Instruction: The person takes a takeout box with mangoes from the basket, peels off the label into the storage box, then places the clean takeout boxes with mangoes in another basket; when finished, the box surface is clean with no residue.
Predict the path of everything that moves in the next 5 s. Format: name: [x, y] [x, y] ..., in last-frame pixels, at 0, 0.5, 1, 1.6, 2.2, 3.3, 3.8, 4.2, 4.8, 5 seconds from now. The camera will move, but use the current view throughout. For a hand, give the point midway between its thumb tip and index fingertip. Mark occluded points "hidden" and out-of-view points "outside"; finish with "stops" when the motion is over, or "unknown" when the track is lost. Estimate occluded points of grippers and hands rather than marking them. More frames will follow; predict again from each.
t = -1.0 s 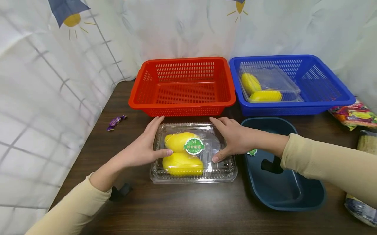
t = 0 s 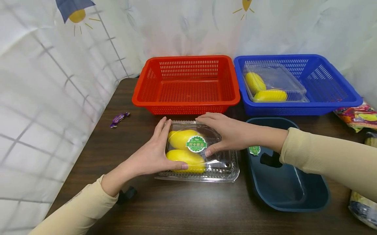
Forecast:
round green and white label: [197, 144] [195, 143] [196, 144] [197, 145] [195, 143] [262, 143] [263, 171] [260, 170] stops
right hand: [194, 138] [183, 150] [185, 151] [184, 147] [182, 141] [256, 138] [260, 167] [255, 166] stops

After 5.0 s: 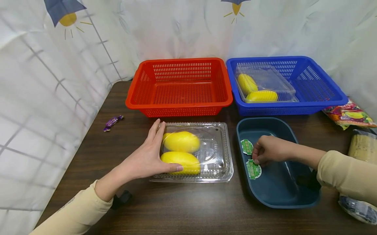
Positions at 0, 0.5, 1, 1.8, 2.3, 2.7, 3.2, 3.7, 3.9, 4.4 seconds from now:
right hand: [250, 164] [250, 161] [235, 127] [205, 127] [208, 122] [207, 128] [201, 131] [201, 129] [202, 129] [205, 129]

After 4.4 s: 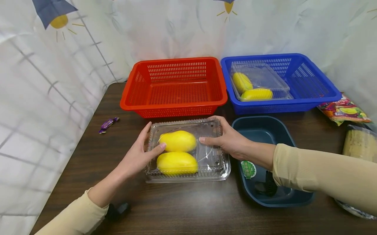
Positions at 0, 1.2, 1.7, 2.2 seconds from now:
clear plastic takeout box with two mangoes: [188, 149] [186, 156] [194, 161] [252, 164]
left hand: [150, 132] [235, 87] stops
right hand: [200, 129] [199, 132] [210, 129] [267, 121]

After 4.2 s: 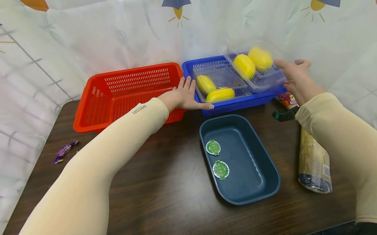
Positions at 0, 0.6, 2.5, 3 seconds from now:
clear plastic takeout box with two mangoes: [259, 65] [258, 66] [254, 70] hidden
right hand: [283, 58] [285, 56] [272, 58] unknown

